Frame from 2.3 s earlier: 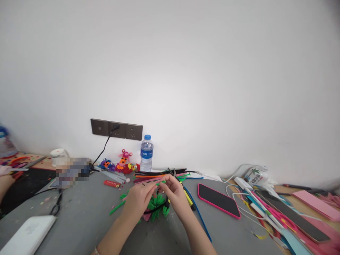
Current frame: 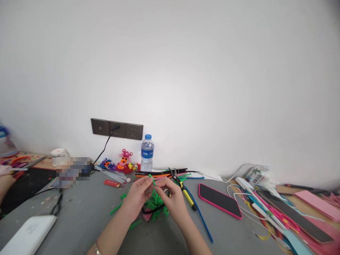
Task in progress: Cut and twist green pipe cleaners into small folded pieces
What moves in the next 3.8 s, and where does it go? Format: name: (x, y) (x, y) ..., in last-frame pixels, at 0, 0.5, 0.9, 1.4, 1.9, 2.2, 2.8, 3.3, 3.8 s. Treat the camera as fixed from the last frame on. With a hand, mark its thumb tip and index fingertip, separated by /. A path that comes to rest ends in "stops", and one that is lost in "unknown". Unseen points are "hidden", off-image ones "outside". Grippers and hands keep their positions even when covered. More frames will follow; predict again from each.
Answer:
green pipe cleaner: (152, 181) (153, 180) (153, 180) (153, 181) (153, 181) (153, 182) (154, 185) (156, 188) (159, 184)
left hand: (154, 178)/(152, 181) (154, 178)/(153, 183) (154, 178)/(154, 183) (156, 180)/(154, 186) (155, 181)/(153, 188) (155, 181)/(151, 190) (157, 186)/(152, 194) (159, 190)/(154, 199) (156, 182)/(157, 189)
right hand: (156, 186)/(156, 191) (156, 187)/(155, 191) (157, 186)/(155, 188) (158, 186)/(156, 188) (159, 186)/(156, 188) (158, 185)/(156, 186) (159, 185)/(157, 186) (158, 187)/(156, 189) (163, 181)/(162, 183)

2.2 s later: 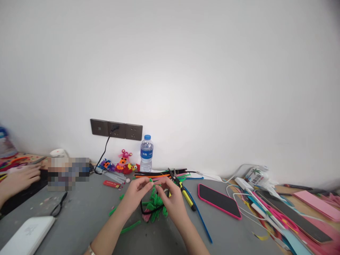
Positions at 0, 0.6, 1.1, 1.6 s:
green pipe cleaner: (152, 182) (154, 186) (155, 189) (158, 185)
left hand: (154, 182)/(151, 191) (156, 186)/(152, 195) (159, 191)/(153, 200) (156, 182)/(156, 189)
right hand: (158, 185)/(155, 187) (159, 185)/(156, 186) (157, 187)/(156, 190) (162, 182)/(161, 183)

